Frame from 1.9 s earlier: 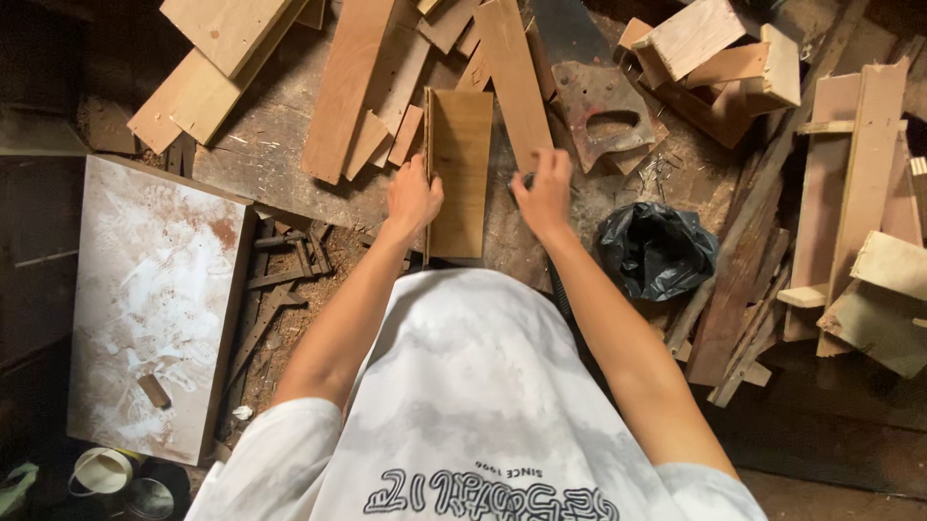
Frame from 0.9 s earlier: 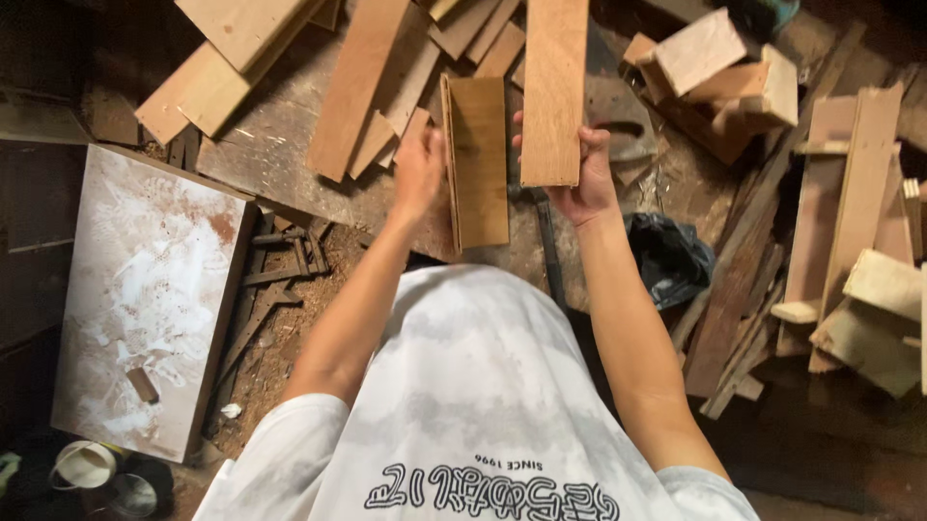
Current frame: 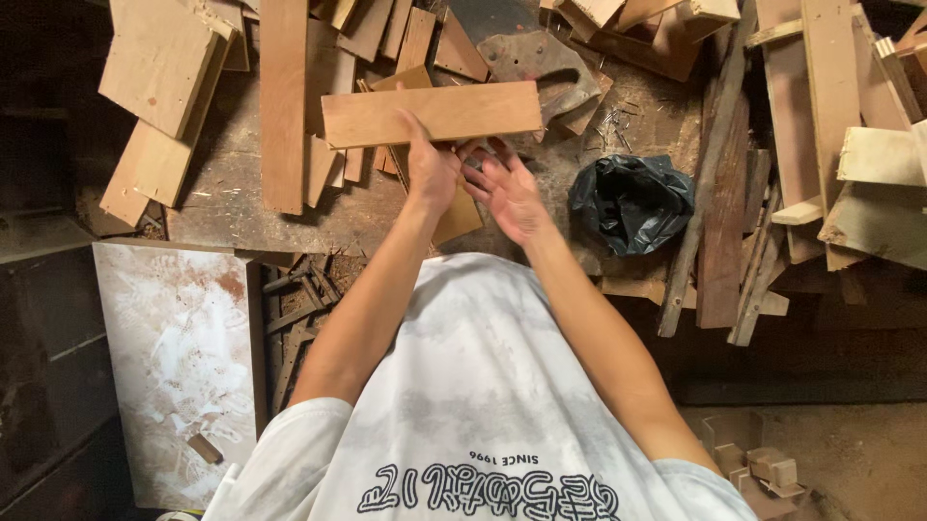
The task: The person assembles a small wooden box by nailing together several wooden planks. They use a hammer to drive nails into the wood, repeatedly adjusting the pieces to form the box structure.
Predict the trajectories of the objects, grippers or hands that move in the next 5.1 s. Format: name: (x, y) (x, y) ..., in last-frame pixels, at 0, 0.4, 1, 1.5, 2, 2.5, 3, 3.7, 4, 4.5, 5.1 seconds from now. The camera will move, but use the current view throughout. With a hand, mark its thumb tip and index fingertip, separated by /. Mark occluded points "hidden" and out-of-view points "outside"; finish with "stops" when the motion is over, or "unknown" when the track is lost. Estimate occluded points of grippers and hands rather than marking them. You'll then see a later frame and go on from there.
claw hammer with black handle: (521, 223) (521, 223) (519, 218) (513, 207) (508, 165) (500, 150) (483, 140) (488, 124) (489, 131) (496, 154) (502, 174)
flat reddish-brown wooden plank: (432, 114) (507, 118) (463, 177) (442, 195) (443, 188) (431, 176) stops
left hand: (404, 119)/(420, 95) (503, 197)/(494, 199) (458, 139)/(447, 140) (435, 170)/(426, 126) (462, 168)/(430, 128) (450, 156)/(416, 116) (448, 155)/(417, 117) (447, 156)/(411, 118) (446, 156)/(411, 118) (447, 162)/(408, 120) (432, 160)/(419, 90)
right hand: (494, 167)/(496, 144) (538, 117)/(535, 119) (518, 233)/(531, 214) (509, 223)/(510, 215) (501, 152)/(503, 172) (489, 142)/(498, 161) (473, 138)/(482, 157) (480, 142)/(489, 141) (483, 147)/(488, 145) (488, 165)/(492, 167) (490, 175)/(494, 181)

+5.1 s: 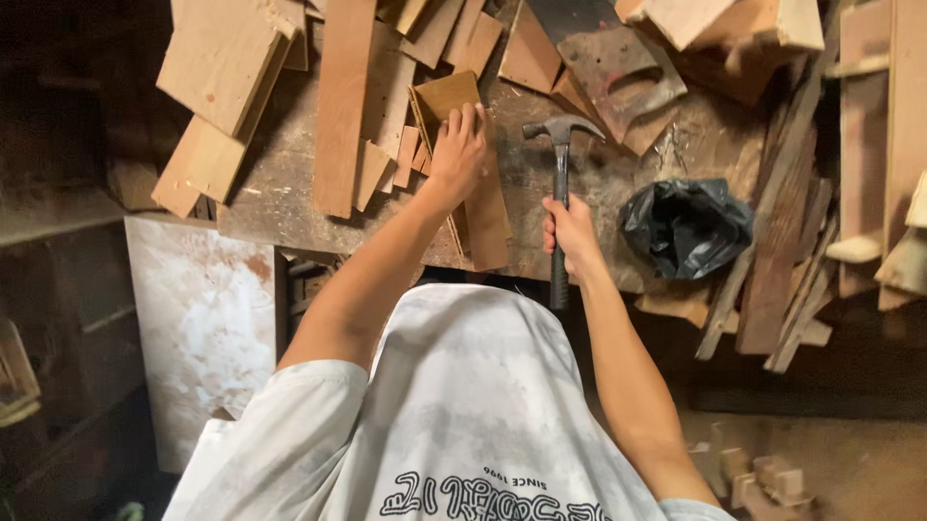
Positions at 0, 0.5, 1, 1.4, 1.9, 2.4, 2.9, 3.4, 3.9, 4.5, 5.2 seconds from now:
claw hammer with black handle: (561, 203) (586, 214) (599, 224) (614, 248) (610, 247) (602, 231) (559, 211) (522, 169) (507, 119) (501, 120) (499, 125)
L-shaped yellowish wooden box assembly: (442, 127) (442, 127) (446, 137) (432, 136) (433, 168) stops
flat reddish-brown wooden plank: (479, 191) (490, 201) (498, 192) (508, 159) (505, 168) (491, 129) (350, 76) (369, 94) (384, 89) stops
left hand: (483, 175)/(477, 105) (473, 171)/(490, 102) (481, 206)/(512, 179) (514, 195)/(548, 161) (521, 189)/(543, 182) (521, 156)/(540, 118) (384, 86)/(393, 48) (405, 116)/(425, 71) (416, 116)/(432, 86) stops
right hand: (546, 200)/(549, 206) (572, 211)/(573, 214) (586, 222)/(587, 232) (599, 244)/(600, 251) (605, 239)/(598, 251) (596, 229)/(588, 244) (552, 209)/(552, 228) (514, 169)/(518, 190) (494, 115)/(509, 125) (491, 117)/(496, 133) (488, 124)/(502, 137)

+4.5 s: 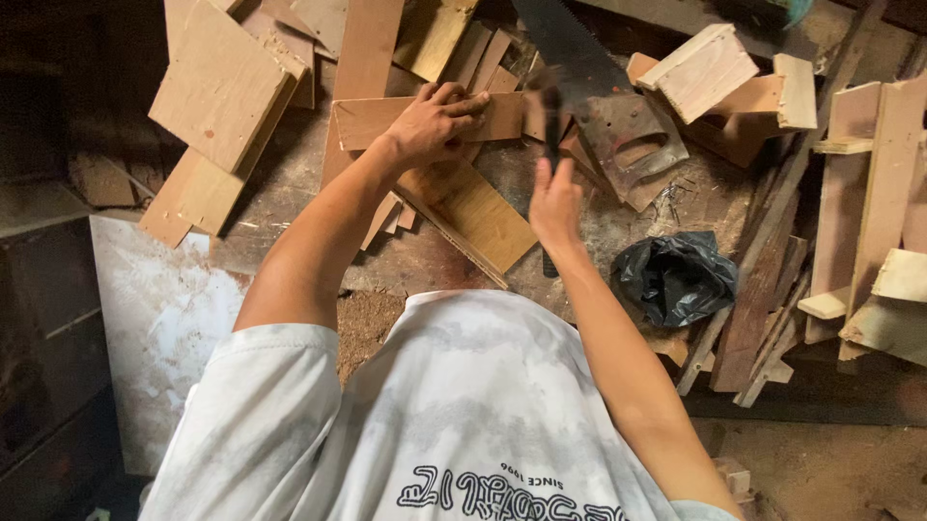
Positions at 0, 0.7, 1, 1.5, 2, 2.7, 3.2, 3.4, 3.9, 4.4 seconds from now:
claw hammer with black handle: (550, 168) (546, 171) (547, 171) (597, 210) (605, 214) (574, 198) (556, 190) (545, 188) (554, 183) (546, 178)
flat reddish-brown wooden plank: (429, 120) (430, 122) (428, 124) (440, 114) (493, 161) (512, 166) (555, 163) (561, 163) (569, 155) (565, 152)
left hand: (459, 153)/(479, 119) (456, 154)/(480, 122) (455, 157)/(477, 125) (469, 141)/(497, 130) (492, 161)/(505, 151) (487, 129)/(485, 111) (511, 124)/(498, 118) (516, 121)/(504, 114) (519, 120)/(509, 109) (515, 115)/(504, 103)
right hand: (542, 165)/(542, 179) (537, 170)/(545, 181) (538, 176)/(549, 179) (588, 210)/(580, 224) (601, 211)/(590, 229) (571, 189)/(563, 208) (569, 174)/(548, 193) (562, 168)/(540, 185) (570, 165)/(544, 179) (562, 160)/(539, 175)

